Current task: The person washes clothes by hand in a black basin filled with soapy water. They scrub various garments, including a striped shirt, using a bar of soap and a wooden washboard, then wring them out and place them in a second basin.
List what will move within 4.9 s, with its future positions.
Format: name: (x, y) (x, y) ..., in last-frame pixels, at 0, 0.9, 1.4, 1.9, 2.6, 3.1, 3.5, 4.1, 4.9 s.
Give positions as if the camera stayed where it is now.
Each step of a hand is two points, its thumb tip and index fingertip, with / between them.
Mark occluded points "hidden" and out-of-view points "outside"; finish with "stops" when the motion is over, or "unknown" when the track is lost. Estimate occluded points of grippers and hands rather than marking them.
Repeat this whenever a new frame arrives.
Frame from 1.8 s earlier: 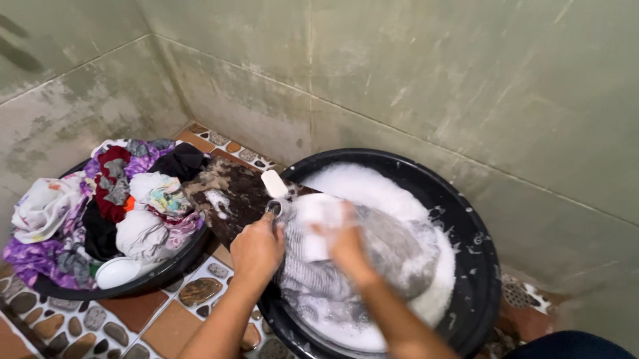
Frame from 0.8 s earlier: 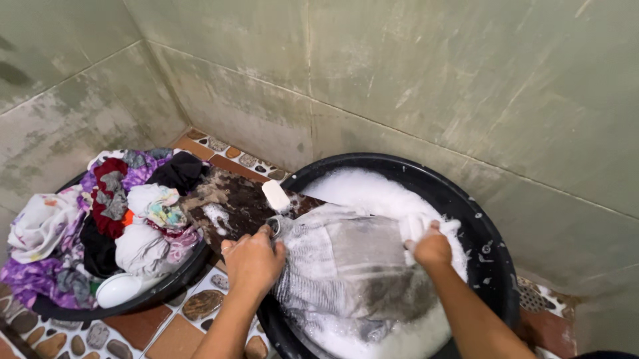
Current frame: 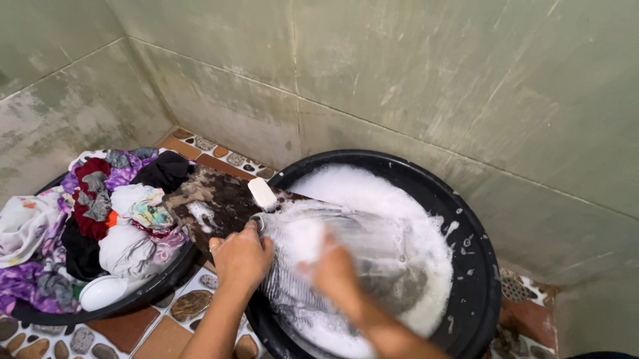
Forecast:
grey and tan shorts with striped waistband: (344, 259) (352, 267) (331, 257) (320, 252) (324, 255) (322, 254) (328, 258) (327, 256) (336, 254)
white scrub brush with handle: (307, 241) (421, 245) (418, 196) (390, 228) (400, 242) (391, 230) (295, 220) (383, 280) (407, 267)
left hand: (266, 239)/(254, 231) (312, 267)/(306, 251) (283, 213)/(260, 193) (258, 232)/(238, 197) (264, 236)/(240, 202) (260, 238)/(238, 202) (267, 241)/(246, 200) (286, 271)/(273, 243) (299, 226)/(288, 178)
right hand: (308, 262)/(326, 226) (416, 250)/(427, 233) (398, 209)/(423, 192) (365, 243)/(384, 219) (368, 259)/(404, 231) (376, 246)/(415, 223) (287, 254)/(329, 219) (388, 279)/(386, 278) (413, 272)/(396, 261)

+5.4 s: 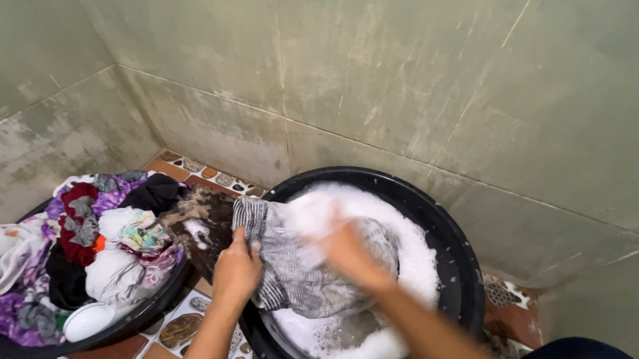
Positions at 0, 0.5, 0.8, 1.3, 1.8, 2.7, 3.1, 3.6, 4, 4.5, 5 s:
grey and tan shorts with striped waistband: (315, 261) (310, 261) (315, 261) (320, 255) (328, 253) (320, 259) (316, 261) (322, 265) (317, 267) (367, 252) (346, 279)
white scrub brush with handle: (313, 221) (368, 231) (327, 232) (292, 271) (287, 270) (385, 231) (319, 234) (397, 271) (378, 284) (441, 253) (470, 204)
left hand: (255, 247)/(241, 230) (256, 255)/(245, 248) (258, 257)/(247, 248) (256, 256)/(250, 248) (259, 258)/(255, 249) (261, 264)/(259, 250) (262, 265)/(260, 252) (276, 266)/(258, 226) (268, 260)/(288, 246) (331, 216)/(337, 212) (284, 225)/(300, 229)
right hand: (306, 238)/(323, 213) (348, 243)/(371, 221) (321, 254)/(344, 223) (302, 295)/(321, 260) (295, 297)/(318, 265) (363, 245)/(381, 221) (320, 242)/(333, 223) (394, 263)/(394, 266) (372, 288)/(376, 279) (441, 256)/(437, 246) (470, 204)/(468, 198)

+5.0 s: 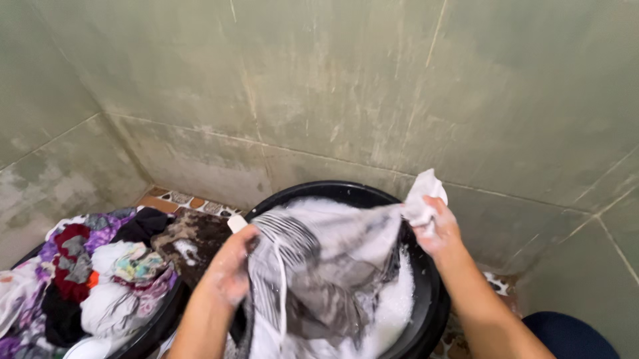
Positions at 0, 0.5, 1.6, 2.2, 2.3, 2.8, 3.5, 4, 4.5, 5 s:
grey and tan shorts with striped waistband: (321, 274) (311, 278) (299, 281) (305, 276) (316, 272) (302, 277) (297, 274) (282, 260) (283, 261) (277, 267)
white scrub brush with handle: (426, 199) (257, 248) (320, 244) (319, 258) (283, 263) (383, 271) (384, 179) (350, 300) (333, 256) (352, 259)
left hand: (261, 229)/(275, 231) (243, 271)/(242, 247) (245, 254)/(236, 264) (244, 255)/(231, 260) (243, 253)/(231, 260) (261, 290)/(224, 289) (245, 236)/(244, 225) (251, 247)/(229, 245) (231, 242)/(217, 244) (219, 250)/(212, 252)
right hand: (426, 199)/(425, 194) (253, 264)/(270, 242) (308, 261)/(335, 233) (306, 269)/(327, 246) (282, 277)/(303, 253) (375, 267)/(381, 269) (381, 186)/(393, 177) (351, 308)/(345, 291) (323, 259)/(353, 233) (343, 273)/(372, 247)

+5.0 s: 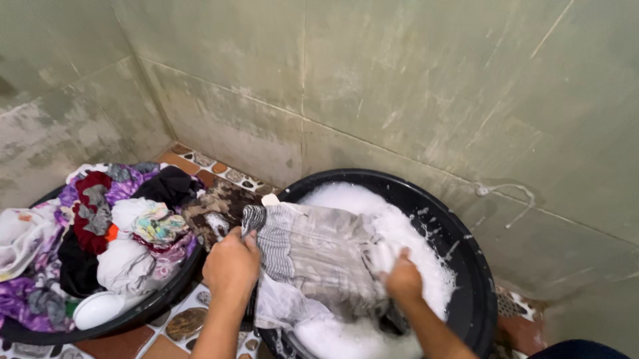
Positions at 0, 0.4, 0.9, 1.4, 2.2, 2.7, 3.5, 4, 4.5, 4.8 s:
grey and tan shorts with striped waistband: (312, 261) (310, 269) (317, 266) (318, 263) (318, 266) (334, 272) (322, 254) (313, 248) (330, 248) (317, 249)
white scrub brush with handle: (386, 259) (299, 228) (285, 235) (415, 273) (390, 319) (455, 259) (403, 256) (360, 233) (308, 232) (383, 230)
left hand: (251, 233)/(242, 234) (253, 237)/(243, 238) (254, 238)/(238, 243) (257, 237)/(238, 243) (266, 254)/(241, 244) (268, 249)/(258, 243) (254, 239)/(243, 238) (257, 242)/(243, 245) stops
right hand: (375, 273)/(410, 250) (299, 255)/(313, 221) (303, 254)/(301, 223) (409, 282)/(416, 262) (388, 330)/(385, 309) (461, 268)/(444, 256) (363, 264)/(379, 241) (350, 256)/(374, 223) (302, 257)/(322, 225) (358, 253)/(377, 231)

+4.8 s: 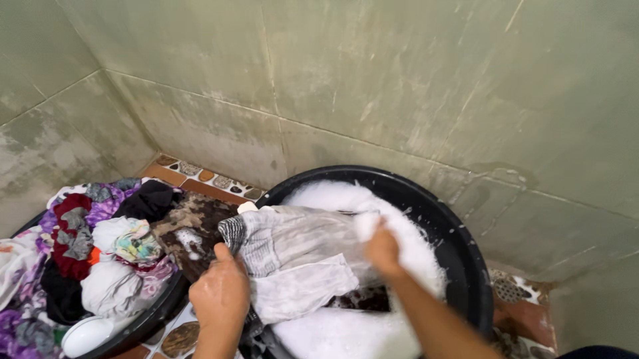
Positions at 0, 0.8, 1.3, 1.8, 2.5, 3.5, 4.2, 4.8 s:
grey and tan shorts with striped waistband: (300, 254) (330, 266) (344, 279) (351, 268) (349, 246) (350, 288) (342, 234) (339, 249)
white scrub brush with handle: (367, 227) (416, 292) hidden hidden (447, 336) stops
left hand: (236, 257)/(224, 262) (278, 259)/(284, 218) (361, 282)/(347, 296) (363, 263)/(353, 252) (246, 241)/(243, 218) (324, 252)/(327, 234) (311, 232)/(323, 227) (297, 220)/(316, 217)
right hand: (346, 252)/(365, 228) (392, 267)/(403, 231) (353, 254)/(349, 254) (348, 245)/(341, 240) (460, 192)/(458, 184) (387, 232)/(376, 214) (399, 203)/(396, 193) (361, 223)/(366, 220)

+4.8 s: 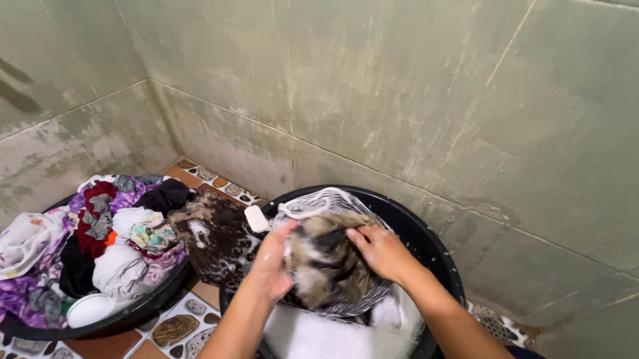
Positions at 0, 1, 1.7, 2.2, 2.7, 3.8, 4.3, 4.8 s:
grey and tan shorts with striped waistband: (329, 254) (301, 278) (336, 265) (320, 275) (335, 257) (317, 271) (309, 272) (312, 257)
left hand: (297, 221)/(314, 223) (283, 223)/(294, 223) (345, 277)/(344, 262) (320, 249)/(327, 247) (258, 246)/(233, 229) (277, 243)/(282, 237) (324, 256)/(300, 235) (281, 236)/(289, 227)
right hand: (353, 235)/(358, 235) (325, 322)/(309, 292) (357, 224)/(345, 224) (338, 309)/(316, 286) (428, 204)/(436, 202) (348, 257)/(354, 252) (320, 238)/(322, 235) (358, 268)/(365, 263)

